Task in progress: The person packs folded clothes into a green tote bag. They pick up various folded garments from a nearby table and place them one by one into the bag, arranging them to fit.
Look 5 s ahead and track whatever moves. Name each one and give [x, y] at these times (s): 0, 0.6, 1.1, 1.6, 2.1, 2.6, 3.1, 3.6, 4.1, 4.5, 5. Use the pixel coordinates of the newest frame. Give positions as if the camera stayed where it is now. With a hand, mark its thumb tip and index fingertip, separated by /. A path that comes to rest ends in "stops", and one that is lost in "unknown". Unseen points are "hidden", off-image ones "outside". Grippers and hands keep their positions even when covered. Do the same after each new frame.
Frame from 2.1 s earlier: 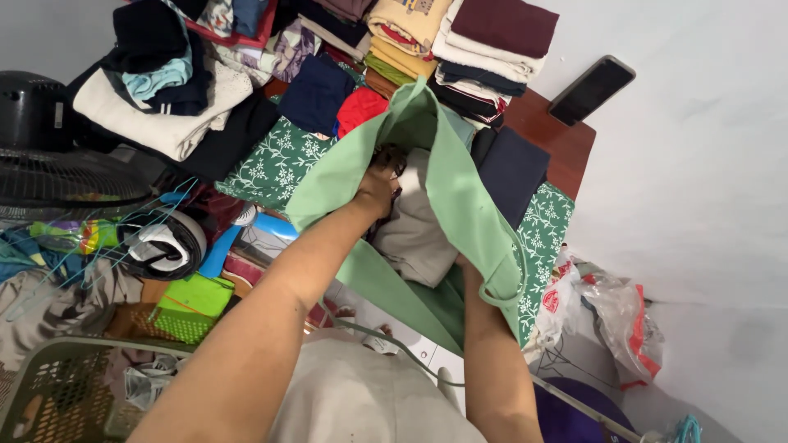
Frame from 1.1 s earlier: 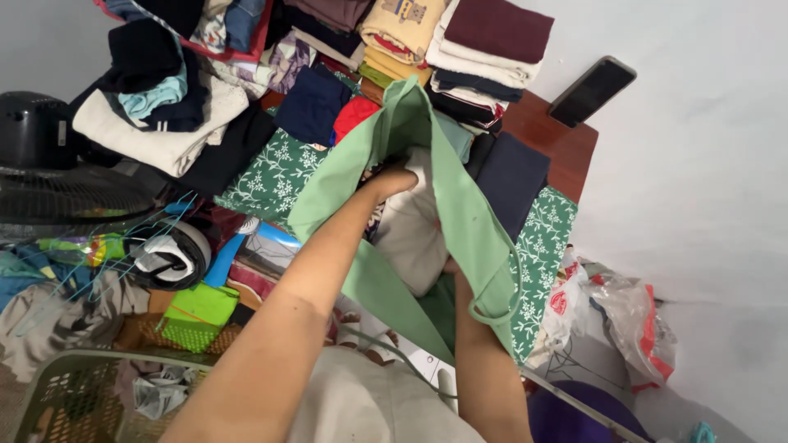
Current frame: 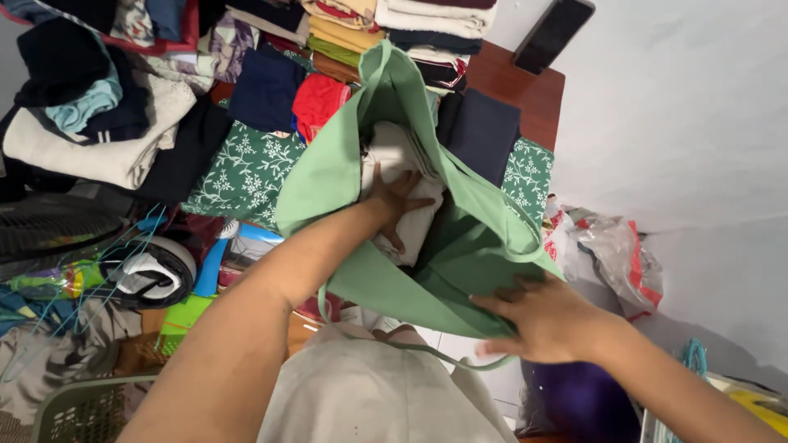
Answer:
green tote bag: [412, 207] [408, 197] [403, 189] [403, 193] [409, 177] [396, 179] [407, 209] [416, 204] [410, 203] [412, 192] [404, 183]
folded off-white garment: [400, 194] [395, 189] [410, 195] [414, 209] [421, 177] [399, 192] [406, 197] [400, 196] [416, 189] [395, 189] [395, 189]
folded navy blue garment: [265, 90] [265, 90] [265, 90] [265, 90] [265, 90] [265, 90] [265, 90] [265, 90] [265, 90] [265, 90] [279, 76]
left hand: [395, 256]/[432, 202] [405, 245]/[431, 197] [439, 212]/[441, 153] [447, 205]/[445, 150] [429, 214]/[436, 167] [416, 243]/[437, 181] [382, 239]/[422, 227] [390, 256]/[411, 238] [411, 254]/[396, 228] [155, 60]/[197, 49] [283, 74]/[238, 59]
right hand: [489, 355]/[481, 295] [545, 304]/[546, 290] [498, 135]/[508, 110] [495, 160]/[493, 153] [546, 84]/[541, 82] [448, 234]/[435, 178] [526, 331]/[532, 320] [517, 301]/[527, 298] [484, 219]/[474, 158] [487, 129]/[514, 53] [487, 130]/[507, 62]

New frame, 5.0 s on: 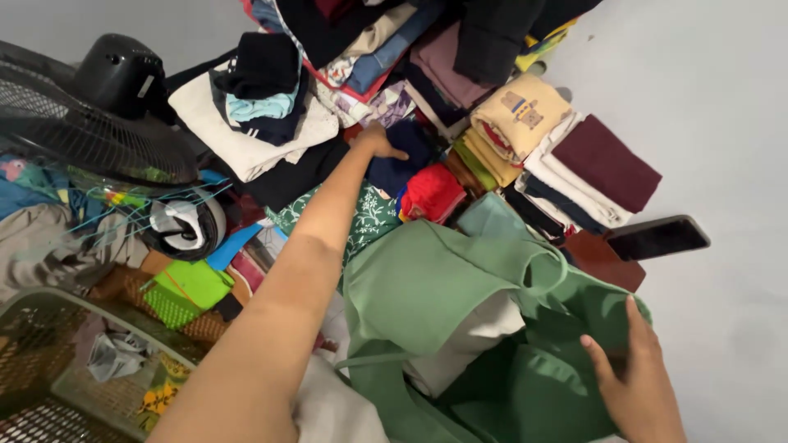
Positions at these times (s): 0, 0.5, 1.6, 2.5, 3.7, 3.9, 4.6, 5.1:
green tote bag: [480, 332] [478, 330] [481, 334] [484, 340] [520, 357] [523, 360] [532, 370] [523, 370]
folded navy blue garment: [400, 158] [402, 165] [415, 162] [411, 164] [498, 382] [504, 367] stops
left hand: [406, 159]/[374, 125] [409, 170]/[387, 147] [410, 175]/[397, 152] [416, 168]/[407, 162] [498, 392]/[507, 356] [506, 368]/[494, 359] [497, 369]/[495, 326] [504, 380]/[516, 352]
right hand: [586, 340]/[633, 298] [580, 339]/[618, 298] [578, 333]/[624, 296] [580, 334]/[620, 294] outside/[657, 396] outside/[659, 400] outside/[664, 402] [658, 439]/[646, 397]

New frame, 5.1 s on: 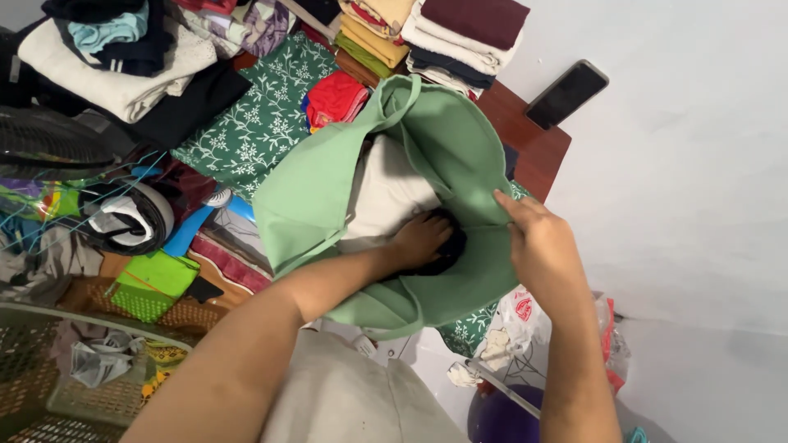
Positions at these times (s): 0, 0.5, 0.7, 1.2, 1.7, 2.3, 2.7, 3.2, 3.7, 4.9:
green tote bag: [388, 207] [392, 211] [401, 199] [397, 201] [389, 201] [390, 210] [397, 213] [392, 207] [400, 218] [263, 117]
folded off-white garment: [388, 194] [388, 194] [388, 194] [388, 194] [388, 194] [381, 188] [239, 143] stops
folded navy blue garment: [441, 242] [431, 252] [439, 249] [449, 237] [442, 235] [424, 248] [432, 245] [429, 242] [317, 192] [317, 192]
left hand: [441, 258]/[447, 230] [462, 246]/[458, 234] [450, 247]/[452, 226] [448, 263]/[455, 219] [417, 261]/[446, 227] [392, 255]/[420, 232] [414, 270]/[412, 238] [410, 268]/[455, 237] [415, 196]/[429, 161] outside
right hand: [515, 226]/[496, 193] [519, 230]/[506, 195] [544, 214]/[539, 180] [528, 196]/[538, 196] [468, 248]/[481, 199] [494, 341]/[463, 338] [465, 341]/[450, 332] [505, 336]/[469, 329] [489, 283]/[511, 274] [444, 128]/[436, 110]

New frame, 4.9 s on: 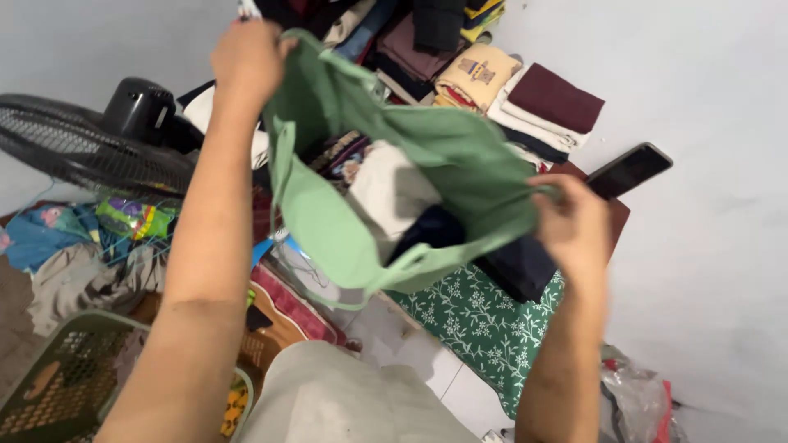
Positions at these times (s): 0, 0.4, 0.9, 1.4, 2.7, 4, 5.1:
green tote bag: [388, 172] [362, 181] [360, 188] [374, 193] [356, 212] [356, 203] [340, 203]
bundle of red, blue and yellow clothes: [422, 164] [422, 164] [422, 164] [389, 179] [399, 159] [550, 125] [338, 294]
left hand: [294, 44]/[276, 48] [369, 137]/[352, 116] [402, 275]/[385, 249] [378, 267]/[368, 247] [296, 273]/[289, 259] [369, 258]/[392, 234] [313, 276]/[307, 259]
right hand: [537, 195]/[531, 181] [461, 204]/[470, 181] [410, 241]/[395, 229] [380, 158]/[378, 155] [392, 159]/[396, 144] [563, 135]/[546, 114] [373, 289]/[350, 282]

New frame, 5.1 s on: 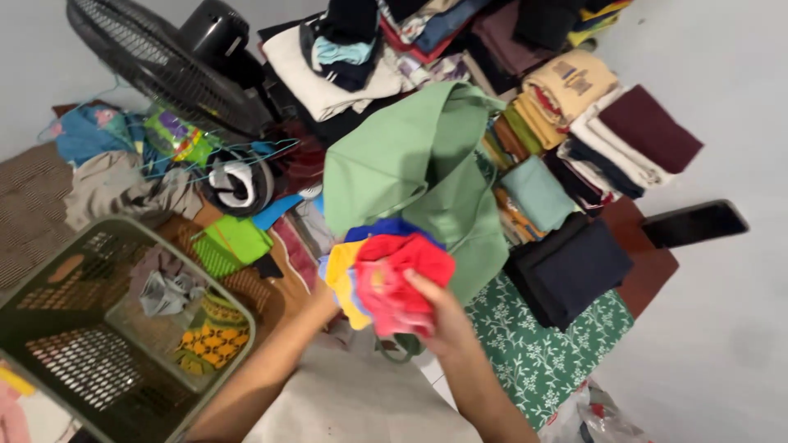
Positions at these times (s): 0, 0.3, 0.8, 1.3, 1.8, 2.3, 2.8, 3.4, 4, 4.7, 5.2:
green tote bag: [416, 191] [416, 191] [403, 192] [393, 186] [373, 183] [386, 158] [387, 159] [385, 163] [400, 164] [407, 160] [428, 192]
bundle of red, blue and yellow clothes: [388, 277] [415, 275] [562, 265] [493, 242] [455, 262] [434, 273] [451, 282] [429, 294] [413, 269] [425, 279] [441, 264]
left hand: [368, 252]/[366, 233] [403, 265]/[400, 248] [385, 277]/[384, 263] [376, 307]/[384, 297] [367, 301]/[376, 296] [376, 286]/[385, 279] [386, 272]/[402, 264] [382, 297]/[391, 286] [386, 289]/[404, 278] [389, 296]/[401, 289] [433, 274]/[442, 276]
right hand: [428, 282]/[406, 269] [416, 277]/[424, 259] [568, 282]/[566, 253] [479, 246]/[502, 217] [415, 265]/[424, 262] [427, 250]/[419, 252] [423, 282]/[405, 286] [399, 272]/[399, 266] [408, 272]/[425, 245] [442, 257]/[439, 254] [460, 270]/[467, 263]

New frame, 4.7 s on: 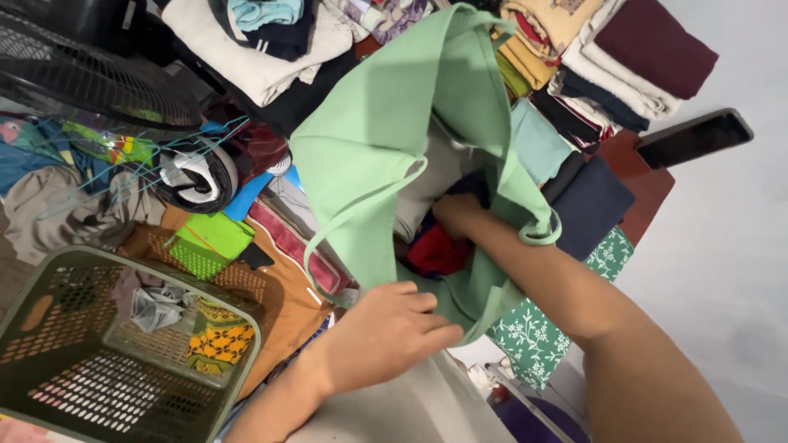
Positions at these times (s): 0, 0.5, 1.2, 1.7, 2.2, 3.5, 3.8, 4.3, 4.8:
green tote bag: [419, 172] [434, 175] [482, 204] [497, 228] [466, 185] [402, 137] [401, 135] [401, 134] [410, 152]
folded navy blue garment: [468, 192] [476, 199] [456, 194] [487, 213] stops
bundle of red, blue and yellow clothes: [437, 249] [463, 253] [426, 238] [450, 233] [448, 241] stops
folded dark slate cloth: [593, 207] [593, 207] [593, 207] [593, 207] [593, 207] [600, 223] [605, 226] [620, 227] [751, 226]
left hand: [429, 351]/[442, 341] [460, 275]/[468, 270] [421, 220]/[434, 223] [440, 242]/[475, 217] [331, 99]/[335, 45] [337, 117]/[369, 40] [326, 92]/[353, 39] [330, 98]/[353, 40] [328, 67]/outside
right hand: [453, 224]/[448, 221] [489, 263]/[494, 249] [579, 323]/[569, 311] [599, 323]/[611, 308] [626, 298]/[619, 291] [591, 225]/[615, 236] [596, 224]/[614, 231] [633, 226]/[614, 220] [745, 221]/[707, 214]

